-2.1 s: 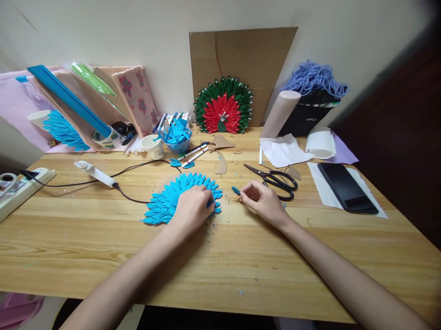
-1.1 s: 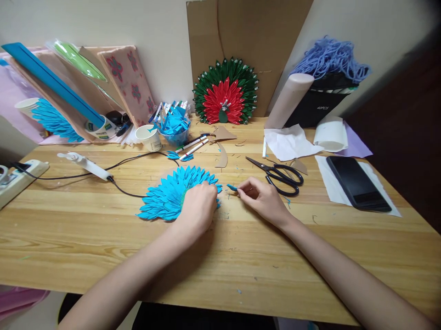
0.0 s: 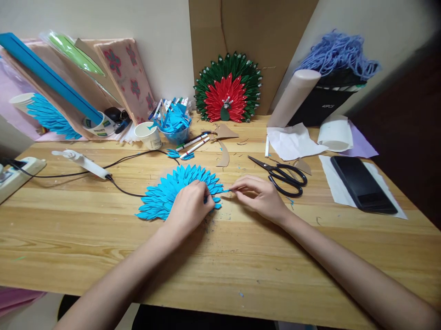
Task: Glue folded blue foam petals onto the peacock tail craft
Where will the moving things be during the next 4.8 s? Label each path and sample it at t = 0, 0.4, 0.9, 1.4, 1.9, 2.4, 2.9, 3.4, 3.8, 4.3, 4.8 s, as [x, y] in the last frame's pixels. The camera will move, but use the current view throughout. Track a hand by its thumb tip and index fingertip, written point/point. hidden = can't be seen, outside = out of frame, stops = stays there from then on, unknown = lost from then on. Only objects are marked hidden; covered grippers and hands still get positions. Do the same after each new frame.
blue foam peacock craft: [178, 192] [178, 190] [178, 190] [178, 190] [178, 190] [178, 190] [182, 193] [175, 186] [180, 182] [189, 188] [189, 189]
folded blue foam petal: [225, 191] [217, 194] [217, 196] [217, 193] [217, 194] [216, 195] hidden hidden hidden hidden hidden
left hand: [207, 196]/[208, 200] [207, 196]/[209, 198] [208, 195]/[210, 199] [211, 197]/[213, 199] [211, 196]/[213, 199] [211, 196]/[214, 199] [154, 174]/[153, 177] [158, 170]/[159, 179] [155, 169]/[163, 173] [166, 174]/[172, 178] [166, 175]/[172, 180]
right hand: [237, 192]/[230, 191] [228, 195]/[221, 198] [228, 197]/[221, 203] [228, 197]/[221, 198] [227, 197]/[221, 197] [225, 199]/[219, 198] [225, 201]/[218, 201] [236, 174]/[232, 174] [229, 176]/[224, 181] [224, 184]/[221, 183] [232, 177]/[230, 180]

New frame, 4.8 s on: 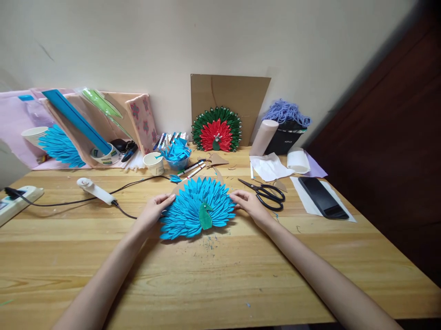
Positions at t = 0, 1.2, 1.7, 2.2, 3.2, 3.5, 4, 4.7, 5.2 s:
blue foam peacock craft: [198, 207] [219, 195] [238, 193] [233, 201] stops
white hot glue gun: [96, 191] [96, 191] [96, 191] [96, 191] [91, 194] [93, 210] [91, 210] [90, 208] [92, 187]
folded blue foam petal: [175, 181] [175, 181] [178, 182] [183, 181] [88, 216] [88, 216] [90, 217] [87, 217] [96, 229]
left hand: [178, 196]/[180, 201] [180, 197]/[182, 199] [182, 183]/[183, 183] [179, 182]/[179, 185] [62, 221]/[71, 221] [63, 222]/[70, 222] [66, 223]/[72, 222] [63, 223]/[70, 222] [77, 239]/[82, 233]
right hand: [231, 195]/[229, 199] [245, 186]/[243, 188] [259, 184]/[256, 184] [255, 185]/[254, 189] [90, 207]/[98, 210] [99, 222]/[110, 225] [99, 222]/[105, 224] [99, 219]/[105, 222] [96, 198]/[103, 195]

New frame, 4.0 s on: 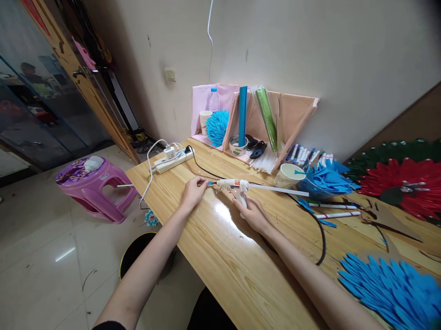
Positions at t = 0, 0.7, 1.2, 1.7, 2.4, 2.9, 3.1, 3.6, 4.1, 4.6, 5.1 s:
blue foam peacock craft: [394, 293] [394, 293] [394, 293] [394, 293] [397, 292] outside outside outside outside [431, 301] [426, 306]
white hot glue gun: [236, 187] [239, 185] [236, 166] [244, 171] stops
folded blue foam petal: [211, 183] [211, 182] [231, 201] [350, 246] [367, 243] [369, 228] [368, 222] [362, 235] [349, 244] [340, 241] [340, 249]
left hand: [209, 182]/[209, 183] [209, 181]/[209, 182] [226, 205]/[222, 199] [339, 244]/[322, 232] [356, 243]/[335, 231] [358, 228]/[335, 218] [357, 223]/[335, 213] [353, 228]/[332, 222] [345, 238]/[323, 227] [332, 232]/[313, 226] [330, 239]/[316, 235]
right hand: [235, 199]/[234, 203] [237, 197]/[234, 200] [232, 176]/[234, 175] outside [439, 265]/[430, 263] outside outside outside outside [365, 279]/[370, 280] [348, 262]/[351, 263]

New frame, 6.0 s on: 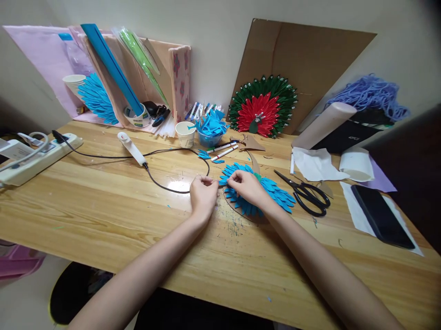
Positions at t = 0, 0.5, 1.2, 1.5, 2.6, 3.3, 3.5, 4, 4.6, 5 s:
blue foam peacock craft: [255, 191] [255, 191] [255, 190] [256, 190] [257, 190] [254, 191] [255, 192] [256, 192] [236, 189] [236, 189]
white hot glue gun: [132, 148] [132, 148] [132, 148] [132, 148] [132, 148] [132, 148] [132, 148] [132, 148] [123, 149] [107, 157]
folded blue foam petal: [218, 161] [218, 161] [218, 161] [218, 161] [218, 161] [218, 161] [218, 161] [212, 163] [99, 163] [93, 164]
left hand: [217, 180]/[212, 181] [219, 183]/[214, 182] [214, 180]/[214, 181] [220, 185]/[219, 185] [219, 182]/[219, 185] [204, 160]/[204, 160] [216, 161]/[216, 157] [209, 164]/[208, 166] [97, 166]/[100, 165] [89, 167]/[92, 168]
right hand: [229, 181]/[230, 184] [229, 183]/[228, 185] [230, 185]/[227, 187] [230, 185]/[228, 186] [230, 184]/[228, 186] [233, 175]/[233, 180] [238, 169]/[238, 174] [236, 172]/[235, 178] [123, 157]/[129, 155] [116, 166]/[118, 171]

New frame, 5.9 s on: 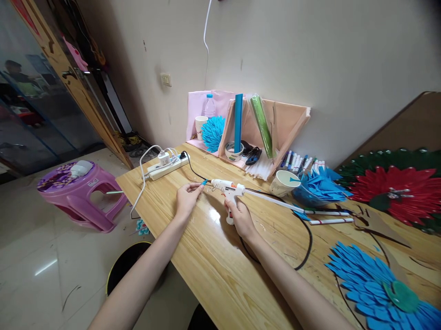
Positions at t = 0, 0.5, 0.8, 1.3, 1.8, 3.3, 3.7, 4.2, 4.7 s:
blue foam peacock craft: [386, 293] [386, 293] [386, 293] [386, 293] [439, 328] [439, 324] [436, 321] stops
white hot glue gun: [229, 190] [229, 190] [234, 186] [230, 179] [235, 179] stops
folded blue foam petal: [205, 182] [204, 182] [204, 181] [218, 194] [322, 232] [359, 280] [356, 280] stops
left hand: [205, 186]/[202, 185] [205, 185]/[202, 184] [205, 185]/[201, 184] [215, 198]/[212, 194] [314, 233]/[308, 226] [357, 279]/[352, 275] [354, 280]/[353, 278] [352, 281]/[356, 281] [350, 283]/[354, 283]
right hand: [227, 198]/[226, 206] [227, 198]/[225, 206] [232, 193]/[226, 196] [232, 194]/[236, 184] outside [369, 285]/[369, 289] [370, 286]/[367, 288] [368, 288]/[367, 292] [372, 288]/[363, 287]

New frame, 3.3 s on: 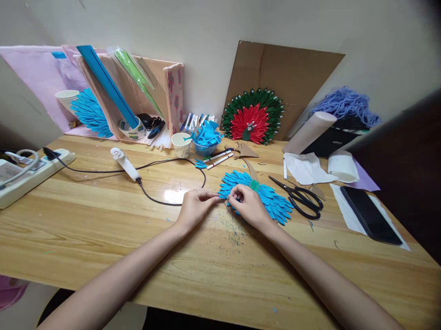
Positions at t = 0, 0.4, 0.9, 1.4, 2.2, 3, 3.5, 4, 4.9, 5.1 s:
left hand: [220, 198]/[221, 196] [221, 199]/[223, 198] [222, 200]/[225, 198] [222, 202]/[225, 200] [222, 201]/[218, 198] [223, 200]/[223, 200] [224, 199]/[224, 200] [224, 197]/[225, 198] [234, 212]/[230, 216] [229, 205]/[230, 211]
right hand: [231, 196]/[231, 199] [231, 197]/[230, 199] [230, 198]/[230, 201] [231, 198]/[228, 199] [231, 197]/[229, 198] [231, 197]/[230, 198] [232, 197]/[231, 198] [233, 196]/[231, 197] [261, 179]/[261, 183] [261, 181]/[265, 188]

